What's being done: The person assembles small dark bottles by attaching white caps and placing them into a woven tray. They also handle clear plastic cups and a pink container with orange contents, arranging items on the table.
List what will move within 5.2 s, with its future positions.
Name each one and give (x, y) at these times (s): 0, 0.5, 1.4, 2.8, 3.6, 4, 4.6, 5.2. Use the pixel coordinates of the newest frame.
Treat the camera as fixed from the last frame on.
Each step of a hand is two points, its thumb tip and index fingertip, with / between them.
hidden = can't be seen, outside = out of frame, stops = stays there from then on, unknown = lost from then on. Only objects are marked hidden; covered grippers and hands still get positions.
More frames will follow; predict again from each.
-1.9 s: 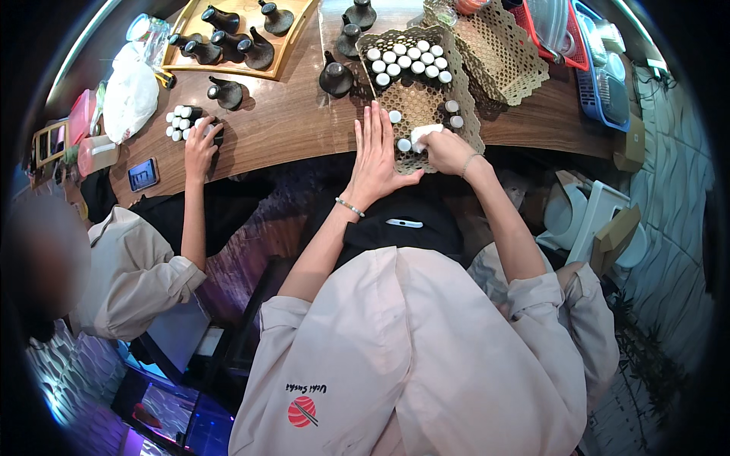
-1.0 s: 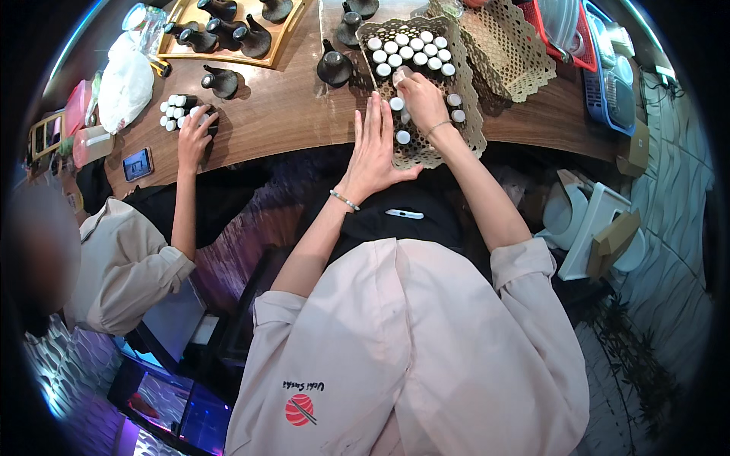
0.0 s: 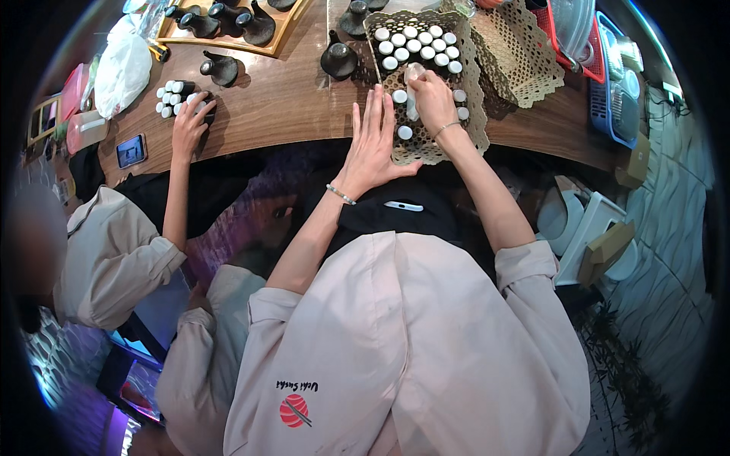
white paper tissue: (413, 75) (442, 104) (422, 75) (429, 120) (512, 122) (497, 125) stops
small dark white-capped bottle: (460, 97) (460, 97) (460, 97) (460, 97) (460, 97) (460, 97) (452, 95) (431, 68)
small dark white-capped bottle: (462, 114) (462, 114) (462, 114) (462, 114) (462, 114) (462, 114) (453, 108) (437, 82)
right hand: (417, 91)/(411, 85) (460, 101)/(452, 90) (418, 89)/(414, 86) (437, 134)/(432, 128) (521, 132)/(517, 119) (515, 122)/(517, 112) (444, 102)/(459, 95) (441, 92)/(457, 85)

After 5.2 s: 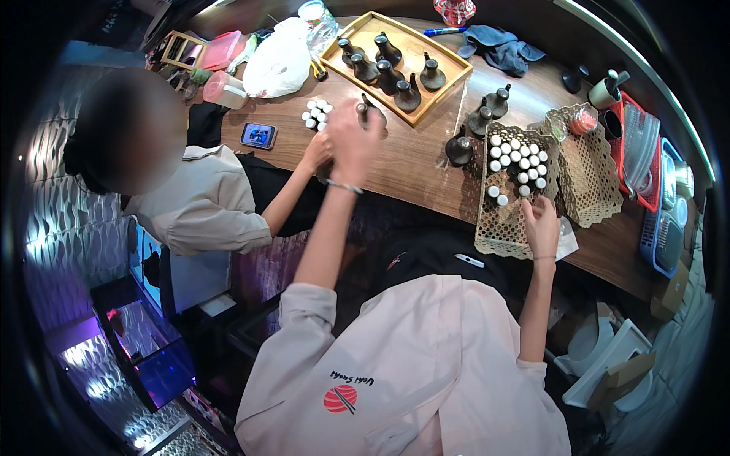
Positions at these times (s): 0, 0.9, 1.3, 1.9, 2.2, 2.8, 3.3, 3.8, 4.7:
bunch of small white-capped bottles: (318, 105) (323, 103) (325, 102) (313, 75) (460, 114) (515, 174) (515, 173) (506, 174) (506, 174)
left hand: (377, 116)/(359, 102) (334, 113)/(327, 106) (329, 108)/(326, 102) (323, 79)/(319, 71) (463, 138)/(466, 124) (502, 190)/(509, 185) (505, 193)/(511, 179) (471, 241)/(477, 226) (426, 83)/(399, 65)
right hand: (524, 200)/(538, 198) (529, 228)/(535, 227) (529, 231)/(533, 230) (526, 232)/(530, 230) (526, 228)/(530, 226) (524, 214)/(530, 214) (508, 192)/(519, 184) (492, 199)/(496, 194) (552, 264)/(551, 255)

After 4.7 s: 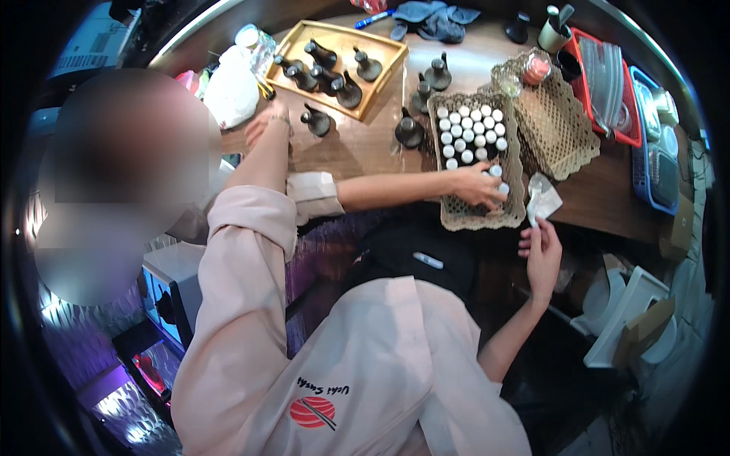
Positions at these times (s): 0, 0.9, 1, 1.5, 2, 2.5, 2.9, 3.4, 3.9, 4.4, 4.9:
bunch of small white-capped bottles: hidden (277, 131) (278, 130) (278, 132) (281, 93) (439, 37) (497, 203) (482, 193) (482, 186) (477, 201) (477, 201)
left hand: (361, 76)/(333, 66) (283, 123)/(265, 134) (285, 124)/(272, 133) (287, 125)/(275, 133) (293, 84)/(283, 95) (454, 52)/(438, 40) (498, 220)/(497, 195) (472, 205)/(483, 198) (477, 216)/(493, 195) (433, 191)/(430, 168) (461, 186)/(449, 161)
right hand: (534, 226)/(532, 217) (544, 225)/(541, 217) (543, 223)/(540, 216) (540, 217)/(538, 209) (539, 214)/(537, 206) (540, 226)/(538, 217) (543, 242)/(542, 234) (526, 230)/(528, 225) (505, 219)/(505, 215) (502, 220)/(500, 203) (506, 233)/(506, 218)

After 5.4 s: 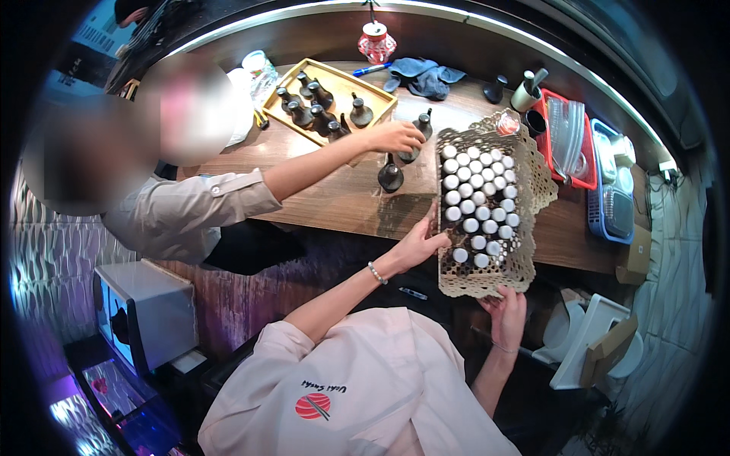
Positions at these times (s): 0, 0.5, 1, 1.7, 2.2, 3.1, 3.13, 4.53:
woven lace-edged tray: (485, 212) (443, 108) (269, 20) (231, 3) stops
stack of clear plastic cups: (567, 137) (567, 137) (567, 137) (567, 137) (567, 137) (565, 140) (567, 139) (490, 153)
left hand: (446, 237)/(448, 206) (380, 137)/(385, 147) (235, 47)/(252, 50) (225, 3)/outside outside (168, 189)/(162, 179) (173, 193)/(165, 184) (351, 172)/(330, 155)
right hand: (502, 286)/(499, 276) (523, 201)/(506, 189) (482, 178)/(464, 168) (493, 222)/(489, 217) (514, 206)/(515, 207) (566, 138)/(585, 141) (568, 137)/(587, 140) (485, 176)/(504, 153)

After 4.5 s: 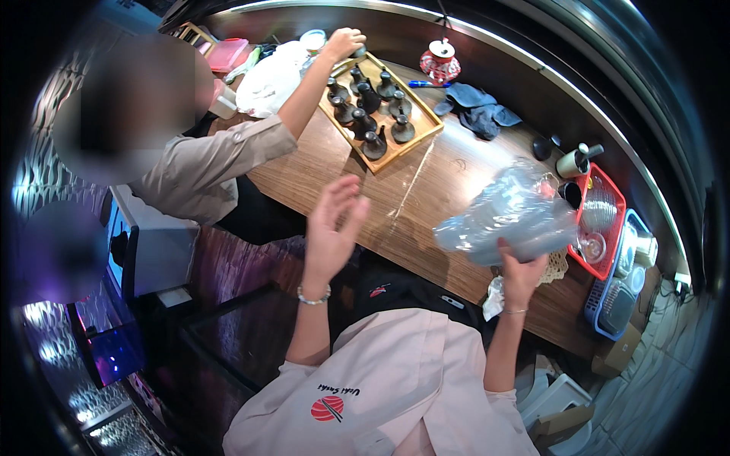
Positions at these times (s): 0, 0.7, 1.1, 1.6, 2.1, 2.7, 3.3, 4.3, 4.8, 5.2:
stack of clear plastic cups: (513, 219) (349, 191) (354, 196) (356, 191) (357, 184) (353, 187) (376, 182) (449, 178) (442, 191) (445, 191)
stack of clear plastic cups: hidden hidden hidden hidden hidden hidden (317, 166) (308, 145) (309, 152) (309, 151)
left hand: (368, 204)/(354, 178) (333, 215)/(338, 169) (335, 220)/(339, 184) (346, 215)/(353, 178) (351, 213)/(363, 172) (347, 215)/(356, 176) (316, 183)/(319, 150) (298, 152)/(312, 148) (296, 156)/(313, 155) (297, 157)/(317, 154)
right hand: (499, 242)/(526, 225) (361, 217)/(354, 174) (353, 225)/(347, 166) (368, 222)/(366, 179) (370, 217)/(373, 175) (367, 220)/(370, 178) (382, 206)/(395, 169) (452, 180)/(480, 188) (438, 201)/(464, 201) (441, 201)/(467, 201)

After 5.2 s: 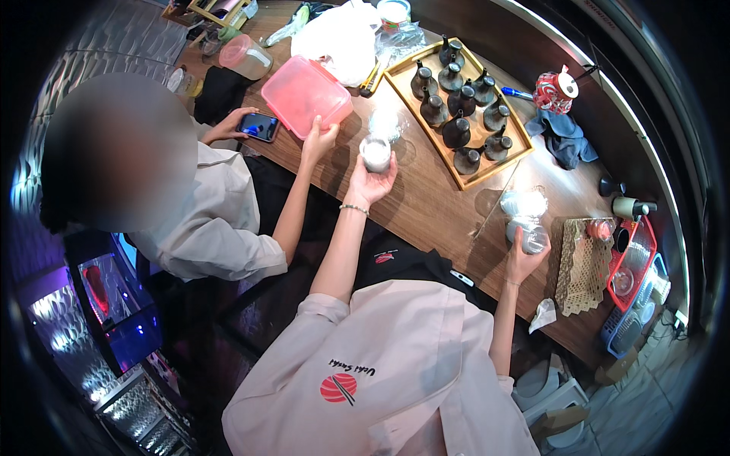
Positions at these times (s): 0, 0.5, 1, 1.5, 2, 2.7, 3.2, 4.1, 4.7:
stack of clear plastic cups: (526, 220) (525, 218) (529, 216) (534, 211) (539, 198) (539, 206) (539, 206) (539, 206) hidden
stack of clear plastic cups: (379, 142) (379, 141) (380, 144) (390, 153) (396, 160) (442, 172) (471, 175) (522, 180) (511, 180)
single clear lidded cup: hidden hidden hidden hidden hidden hidden (421, 201) (390, 146) (394, 142)
left hand: (362, 147)/(389, 149) (361, 147)/(388, 150) (358, 152)/(382, 154) (375, 166)/(388, 161) (372, 169)/(391, 166) (420, 196)/(424, 184) (427, 204)/(436, 191) (394, 147)/(382, 145) (473, 205)/(473, 185)
right hand: (520, 228)/(540, 230) (515, 227)/(538, 227) (514, 227)/(537, 224) (522, 220)/(540, 218) (521, 220)/(546, 221) (419, 207)/(427, 187) (451, 208)/(458, 181) (496, 207)/(507, 192) (476, 214)/(489, 183)

